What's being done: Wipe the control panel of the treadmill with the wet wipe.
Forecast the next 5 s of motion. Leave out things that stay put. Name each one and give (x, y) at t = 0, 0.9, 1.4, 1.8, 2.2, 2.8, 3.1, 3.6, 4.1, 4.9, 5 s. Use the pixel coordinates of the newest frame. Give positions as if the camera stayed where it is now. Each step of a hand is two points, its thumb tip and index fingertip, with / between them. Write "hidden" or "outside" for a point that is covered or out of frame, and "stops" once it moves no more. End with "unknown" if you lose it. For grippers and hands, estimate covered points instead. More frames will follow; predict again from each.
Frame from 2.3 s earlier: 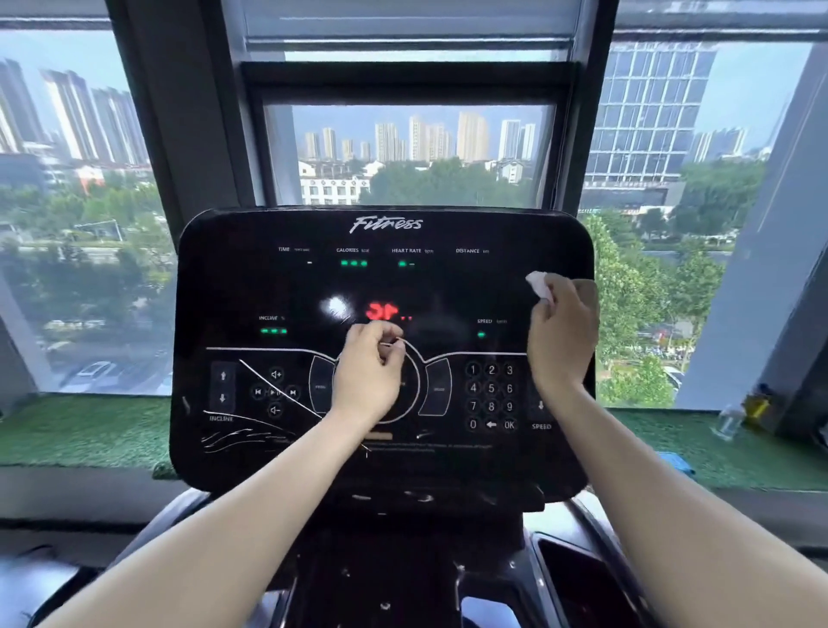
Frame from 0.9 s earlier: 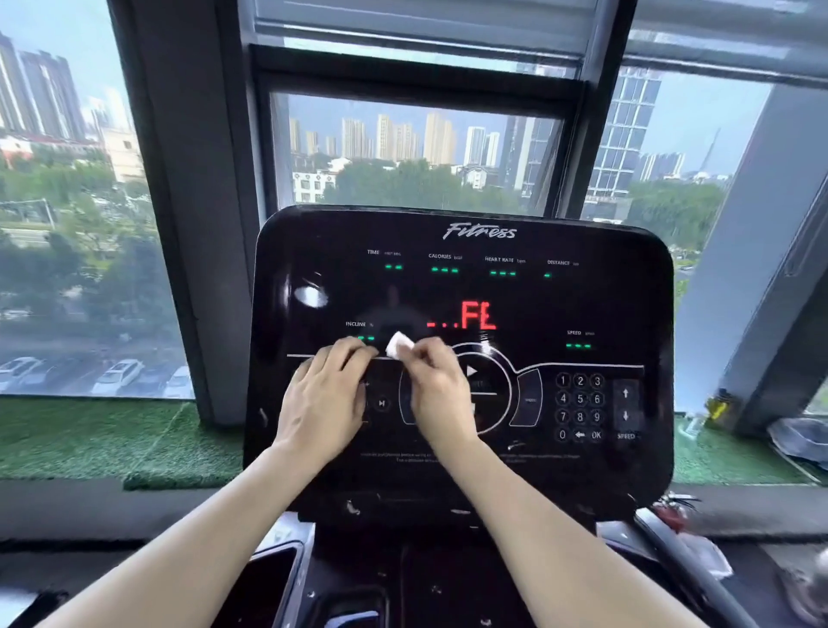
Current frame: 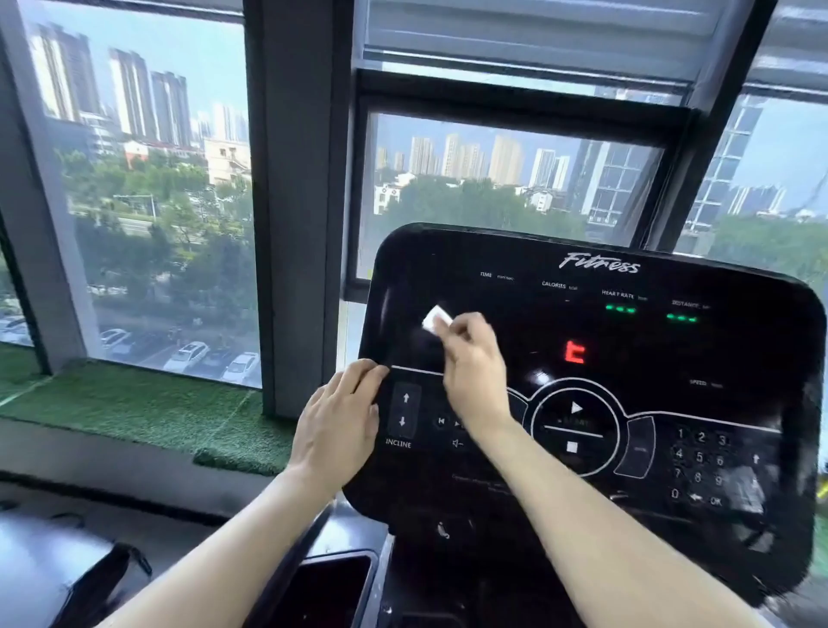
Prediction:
white wet wipe: (436, 320) (361, 408) (387, 406) (439, 348) (475, 357) (552, 374) (486, 397) (501, 402) (504, 402) (709, 415) (707, 415)
left hand: (370, 411)/(380, 372) (349, 469)/(361, 426) (364, 478)/(375, 430) (365, 473)/(376, 431) (368, 472)/(374, 432) (450, 498)/(465, 481) (460, 505)/(463, 507) (471, 504)/(461, 505) (467, 504)/(460, 506) (558, 513)/(551, 497) (581, 527)/(580, 503)
right hand: (450, 340)/(439, 317) (377, 423)/(354, 411) (413, 433)/(384, 403) (458, 377)/(437, 349) (489, 386)/(474, 355) (553, 403)/(557, 367) (500, 425)/(490, 391) (518, 440)/(506, 397) (524, 440)/(506, 399) (692, 431)/(689, 423) (685, 446)/(683, 417)

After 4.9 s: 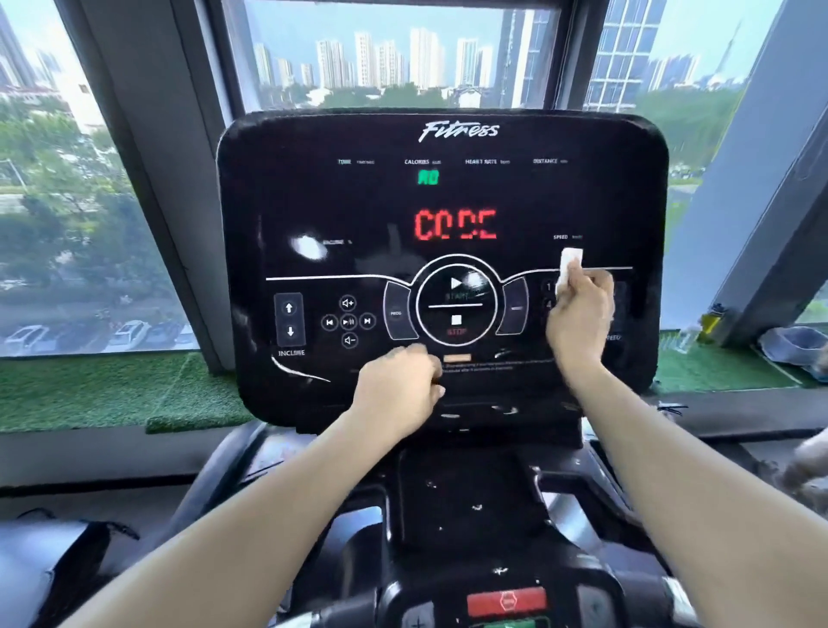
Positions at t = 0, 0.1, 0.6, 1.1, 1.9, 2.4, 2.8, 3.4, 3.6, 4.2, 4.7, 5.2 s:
white wet wipe: (569, 264) (566, 264) (627, 252) (623, 236) (641, 265) (639, 277) (636, 299) (638, 302) (624, 364) (621, 334) (616, 332) (597, 317)
left hand: (446, 378)/(442, 367) (468, 385)/(469, 367) (508, 396)/(507, 390) (508, 396)/(507, 392) (568, 391)/(573, 377) (563, 389)/(570, 377) (565, 392)/(569, 377) (563, 392)/(568, 376) (567, 393)/(568, 376) (523, 390)/(523, 373) (485, 400)/(489, 391) (486, 401)/(491, 395)
right hand: (559, 282)/(551, 274) (554, 298)/(545, 269) (625, 288)/(628, 254) (638, 273)/(624, 235) (660, 293)/(639, 270) (666, 315)/(640, 273) (657, 329)/(631, 301) (655, 316)/(638, 295) (645, 389)/(625, 356) (631, 369)/(617, 329) (633, 364)/(614, 323) (610, 350)/(589, 322)

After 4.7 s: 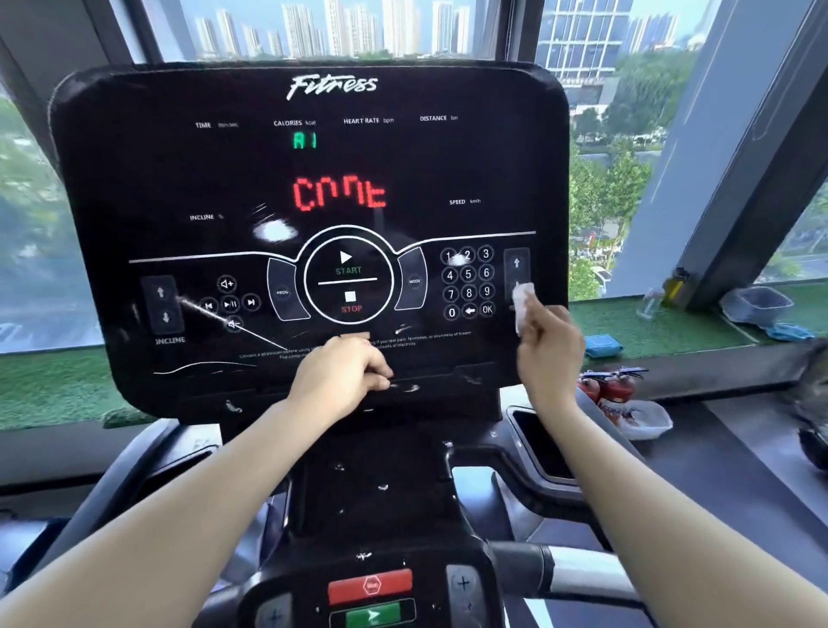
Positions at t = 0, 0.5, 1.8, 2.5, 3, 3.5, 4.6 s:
white wet wipe: (523, 300) (502, 285) (394, 248) (312, 289) (391, 335) (384, 293) (441, 272)
left hand: (387, 378)/(392, 369) (388, 380)/(394, 373) (358, 379)/(359, 372) (326, 381)/(328, 374) stops
right hand: (539, 333)/(522, 291) (515, 320)/(494, 292) (414, 288)/(388, 247) (357, 323)/(312, 290) (406, 350)/(390, 338) (401, 305)/(383, 290) (454, 296)/(441, 265)

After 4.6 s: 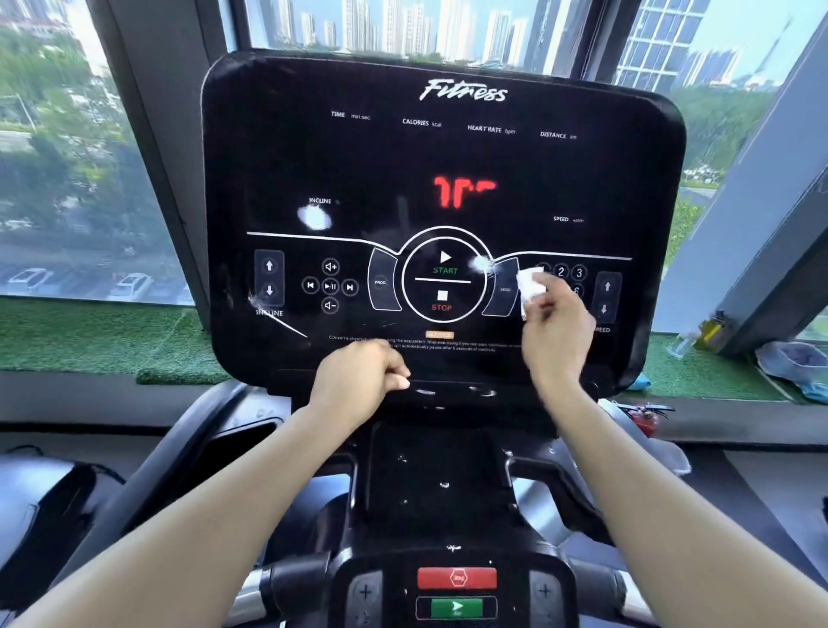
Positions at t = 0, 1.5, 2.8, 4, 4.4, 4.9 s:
white wet wipe: (530, 285) (447, 268) (354, 307) (289, 301) (246, 294) (223, 282)
left hand: (408, 370)/(408, 364) (352, 364)/(350, 361) (316, 364)/(316, 358) (295, 353)/(303, 353) (209, 352)/(211, 317) (204, 357)/(211, 319)
right hand: (541, 310)/(531, 278) (466, 300)/(449, 268) (384, 333)/(352, 307) (322, 320)/(295, 304) (281, 304)/(256, 289) (254, 286)/(234, 274)

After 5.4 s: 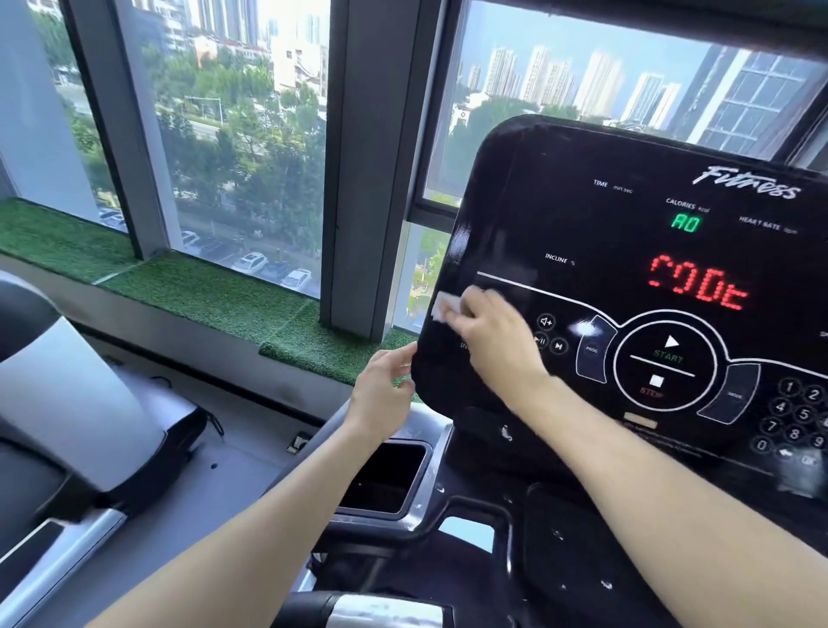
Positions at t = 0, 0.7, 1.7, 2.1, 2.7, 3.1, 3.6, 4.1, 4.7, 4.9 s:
white wet wipe: (445, 307) (428, 358) (447, 371) (532, 408) (670, 462) (535, 405) (672, 465) (720, 477) (813, 510) outside
left hand: (403, 379)/(419, 340) (397, 386)/(407, 347) (446, 420)/(475, 401) (448, 435)/(476, 401) (519, 460)/(553, 439) (516, 467)/(553, 442) (568, 472)/(599, 449) (712, 514)/(740, 493) (715, 510)/(727, 495) (749, 518)/(766, 486)
right hand: (476, 321)/(451, 306) (453, 361)/(435, 365) (461, 395)/(453, 398) (552, 418)/(528, 427) (703, 479)/(674, 485) (550, 428)/(552, 439) (695, 473)/(672, 482) (753, 502)/(727, 502) outside/(806, 519) outside

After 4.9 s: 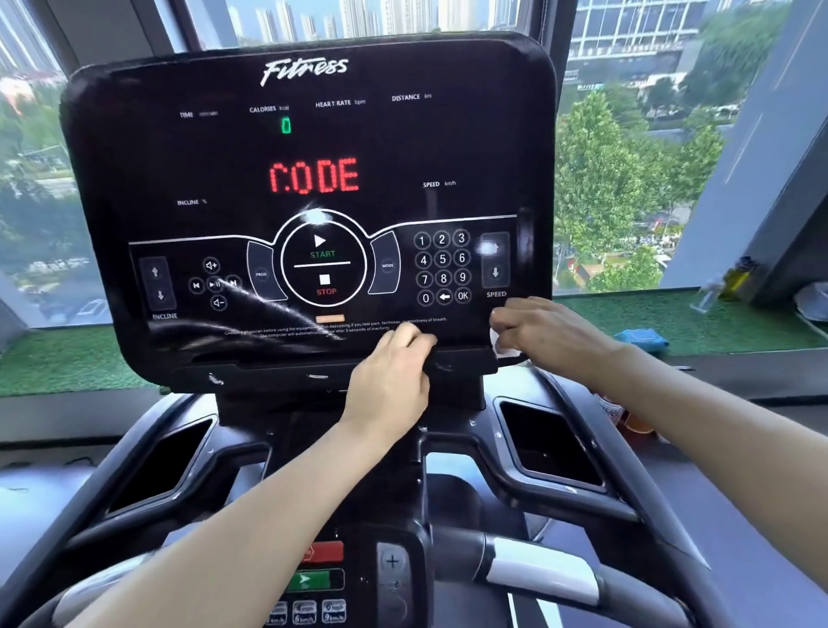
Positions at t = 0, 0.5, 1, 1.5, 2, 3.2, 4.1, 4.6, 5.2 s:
white wet wipe: (502, 344) (539, 286) (525, 347) (516, 349) (520, 396) (472, 363) (454, 360) (485, 362) (441, 362)
left hand: (414, 363)/(434, 331) (427, 377)/(452, 350) (424, 377)/(451, 351) (421, 379)/(452, 347) (428, 372)/(458, 338) (360, 367)/(379, 349) (341, 376)/(366, 361) (341, 380)/(367, 359) (247, 395)/(274, 361)
right hand: (512, 343)/(513, 358) (570, 293)/(544, 286) (552, 359)/(528, 345) (540, 364)/(518, 342) (531, 412)/(517, 389) (483, 358)/(483, 354) (465, 369)/(460, 358) (495, 364)/(491, 355) (447, 359)/(451, 358)

